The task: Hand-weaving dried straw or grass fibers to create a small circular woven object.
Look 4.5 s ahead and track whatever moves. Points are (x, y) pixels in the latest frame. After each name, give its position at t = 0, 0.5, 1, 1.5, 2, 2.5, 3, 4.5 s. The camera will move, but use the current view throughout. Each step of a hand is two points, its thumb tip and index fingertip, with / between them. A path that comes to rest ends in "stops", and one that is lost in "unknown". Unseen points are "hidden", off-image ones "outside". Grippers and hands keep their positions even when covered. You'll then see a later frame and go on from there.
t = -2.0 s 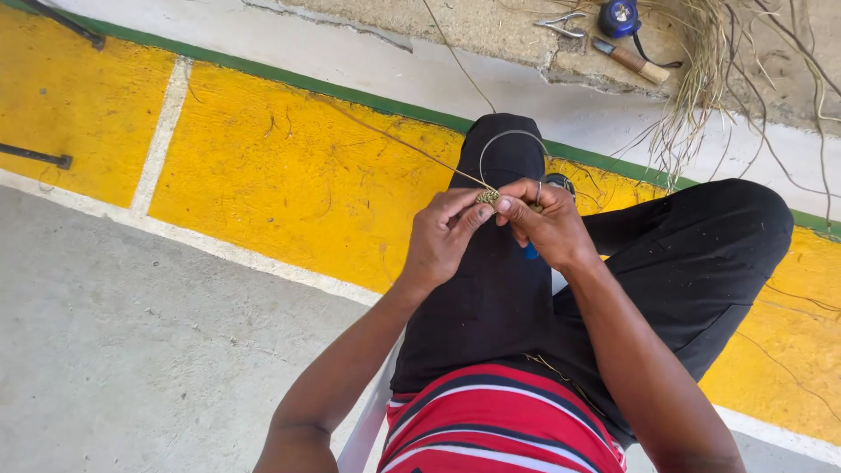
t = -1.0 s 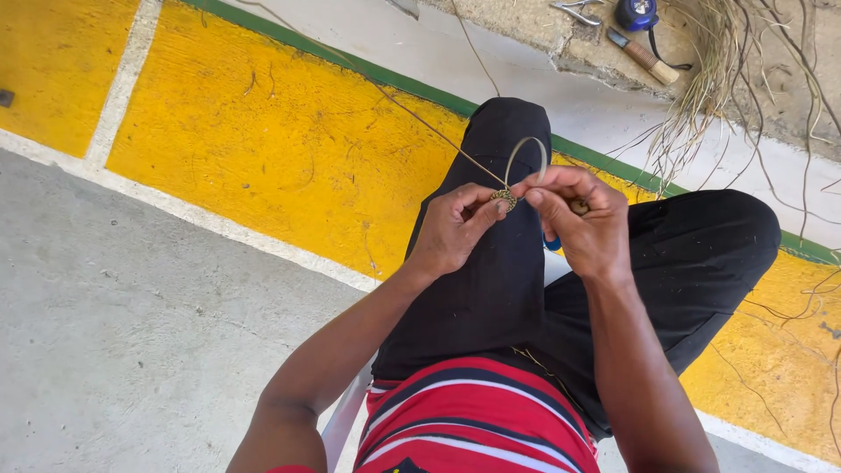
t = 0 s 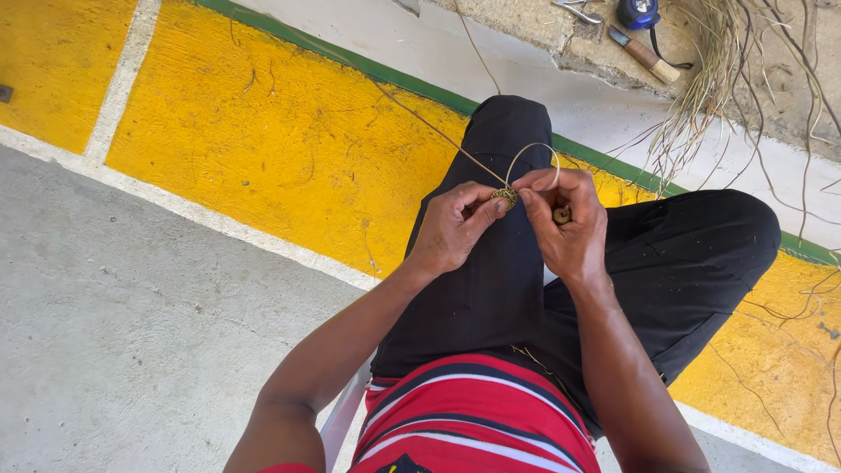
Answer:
small round woven straw piece with trailing strands: (505, 197) (500, 195) (500, 197) (505, 211) (500, 215) (478, 181) (466, 199) (467, 193)
awl with blue and brown handle: (561, 215) (543, 220) (539, 223) (567, 202) (549, 213) (513, 196) hidden (515, 196)
left hand: (505, 206)/(505, 203) (506, 206)/(504, 200) (504, 208)/(503, 200) (501, 217)/(503, 205) (491, 220)/(498, 219) (470, 193)/(466, 183) (432, 208)/(457, 193) (464, 190)/(468, 183)
right hand: (521, 195)/(536, 185) (509, 201)/(517, 192) (508, 200)/(519, 194) (528, 200)/(524, 188) (510, 204)/(503, 198) (484, 194)/(484, 179) (480, 208)/(472, 195) (483, 194)/(484, 182)

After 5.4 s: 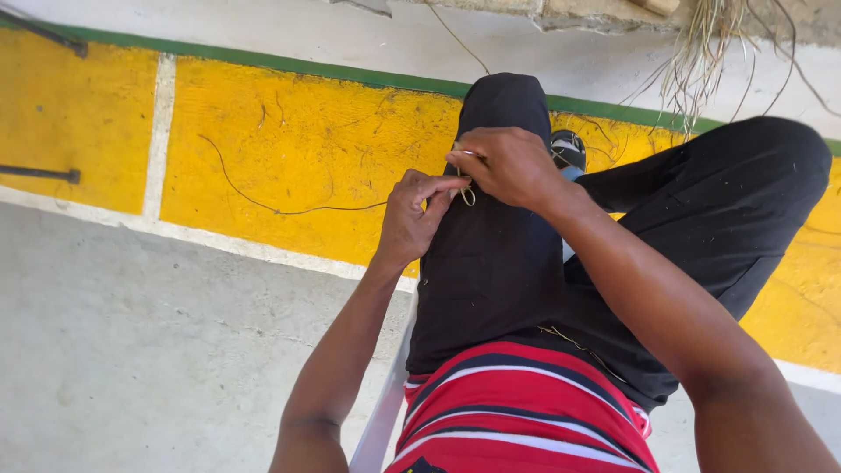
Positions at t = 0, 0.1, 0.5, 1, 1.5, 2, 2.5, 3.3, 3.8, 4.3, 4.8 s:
small round woven straw piece with trailing strands: (465, 188) (471, 191) (465, 191) (454, 191) (471, 206) (478, 211) (479, 211) (488, 214) (462, 199) (450, 196) (455, 200)
awl with blue and brown handle: (477, 127) (474, 119) (460, 87) (553, 221) (538, 197) (534, 209) (534, 213) (543, 199) (535, 154) (491, 193) (494, 192)
left hand: (453, 194)/(464, 181) (454, 195)/(468, 183) (454, 193)/(459, 179) (447, 187)/(455, 179) (467, 197)/(472, 188) (471, 200)/(480, 195) (473, 200)/(481, 195) (474, 203)/(488, 196) (453, 192)/(463, 181) (443, 192)/(446, 186) (449, 201)/(451, 195)
right hand: (454, 160)/(458, 157) (443, 142)/(462, 149) (426, 102)/(440, 118) (517, 228)/(500, 208) (490, 200)/(487, 190) (487, 209)/(488, 199) (488, 209)/(490, 200) (499, 208)/(491, 193) (491, 154)/(491, 140) (467, 194)/(465, 189) (465, 194)/(461, 187)

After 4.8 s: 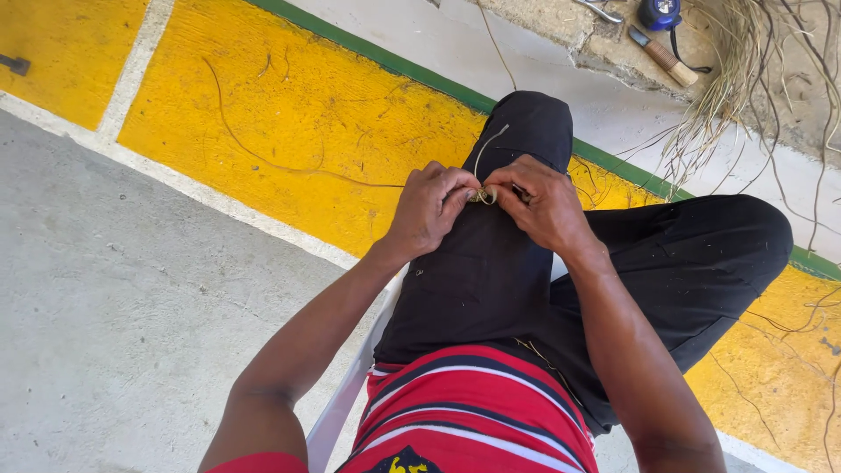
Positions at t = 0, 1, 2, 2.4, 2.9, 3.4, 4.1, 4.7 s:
small round woven straw piece with trailing strands: (480, 194) (485, 197) (518, 182) (508, 182) (506, 185) (508, 201) (509, 210) (508, 197)
awl with blue and brown handle: (522, 196) hidden (565, 204) (528, 249) (539, 227) (543, 234) (538, 260) (539, 242)
left hand: (473, 194)/(476, 189) (471, 204)/(486, 192) (504, 149)/(493, 139) (508, 191)/(510, 185) (508, 197)/(514, 187) (515, 210)/(520, 194) (501, 218)/(524, 202) (515, 206)/(517, 189)
right hand: (493, 191)/(490, 183) (462, 110)/(473, 114) (528, 191)/(522, 198) (511, 215)/(509, 214) (533, 227)/(541, 200) (529, 233)/(538, 217) (537, 226)/(532, 225) (526, 247)/(528, 206)

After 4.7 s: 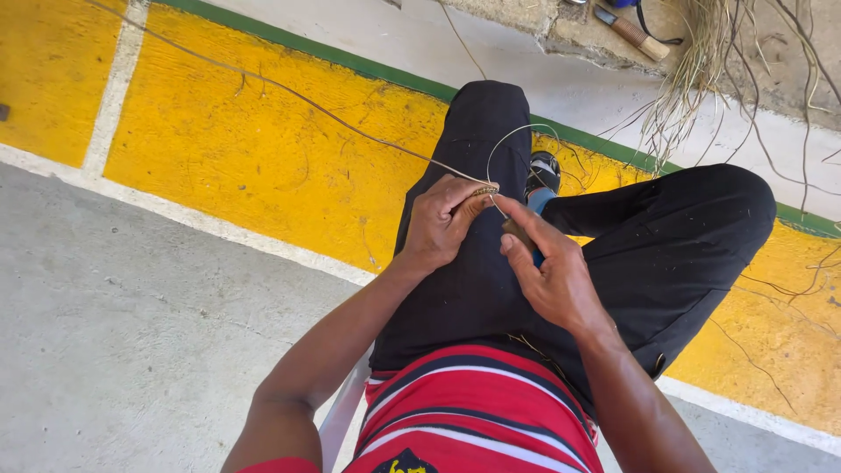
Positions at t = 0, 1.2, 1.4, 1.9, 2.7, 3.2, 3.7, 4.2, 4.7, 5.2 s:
awl with blue and brown handle: (516, 233) (513, 224) (512, 224) (522, 232) (519, 224) (527, 222) (543, 197) (571, 228) (577, 214) (559, 218)
left hand: (491, 199)/(492, 182) (487, 208)/(494, 189) (491, 202)/(492, 185) (493, 210)/(496, 193) (495, 205)/(494, 191) (490, 210)/(490, 190) (484, 190)/(493, 185) (489, 192)/(503, 194) stops
right hand: (505, 239)/(502, 199) (507, 231)/(501, 205) (505, 231)/(498, 198) (508, 238)/(505, 201) (507, 233)/(500, 193) (512, 229)/(500, 206) (516, 186)/(515, 179) (572, 192)/(564, 174) (537, 195)/(548, 183) (518, 200)/(525, 189)

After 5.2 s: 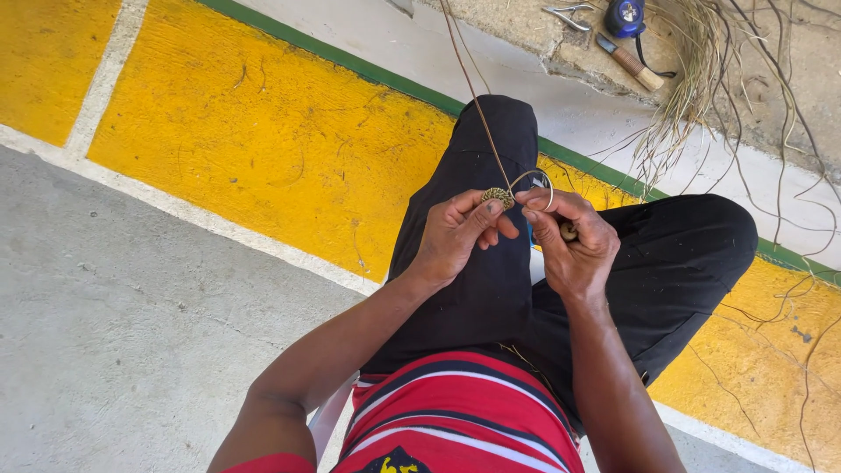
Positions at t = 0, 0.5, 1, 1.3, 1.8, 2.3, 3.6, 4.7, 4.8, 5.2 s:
small round woven straw piece with trailing strands: (498, 197) (497, 196) (498, 197) (496, 197) (495, 201) (492, 202) (461, 189) (455, 179) (452, 182) (455, 186)
awl with blue and brown handle: (566, 231) (559, 240) (543, 233) (545, 232) (566, 204) (592, 144) (501, 207) (497, 196) stops
left hand: (494, 205)/(508, 209) (495, 205)/(508, 210) (497, 208)/(511, 211) (496, 208)/(510, 208) (490, 206)/(505, 213) (486, 205)/(500, 214) (461, 165)/(438, 155) (459, 174)/(458, 165) (455, 172)/(457, 168) (445, 180)/(446, 176)
right hand: (527, 210)/(536, 201) (520, 217)/(530, 207) (510, 207)/(521, 200) (512, 209)/(517, 198) (527, 197)/(522, 187) (555, 129)/(554, 131) (471, 195)/(475, 195) (465, 184)/(469, 177) stops

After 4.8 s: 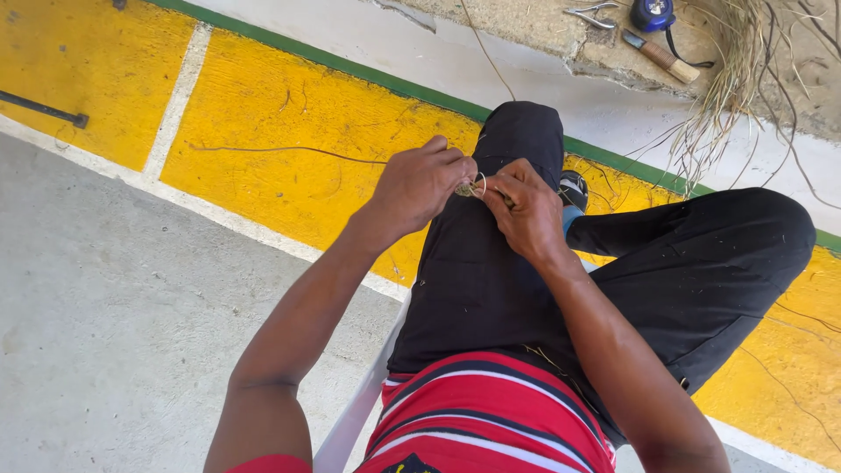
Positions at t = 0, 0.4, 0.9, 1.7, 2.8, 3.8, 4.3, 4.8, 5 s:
small round woven straw piece with trailing strands: (465, 188) (471, 192) (474, 197) (480, 197) (477, 199) (475, 201) (475, 204) (479, 210) (484, 216)
awl with blue and brown handle: (507, 200) (511, 204) (514, 193) (506, 172) (564, 216) (523, 219) (509, 215) (530, 194) (526, 197)
left hand: (466, 178)/(468, 173) (460, 186)/(463, 182) (465, 193)/(470, 186) (471, 197)/(484, 186) (470, 196)/(477, 190) (470, 196)/(478, 188) (469, 199)/(481, 187) stops
right hand: (480, 190)/(484, 182) (484, 192)/(488, 184) (487, 186)/(485, 172) (490, 173)/(490, 161) (528, 185)/(520, 177) (489, 212)/(492, 203) (485, 208)/(485, 203) (495, 200)/(487, 190) (490, 204)/(480, 195)

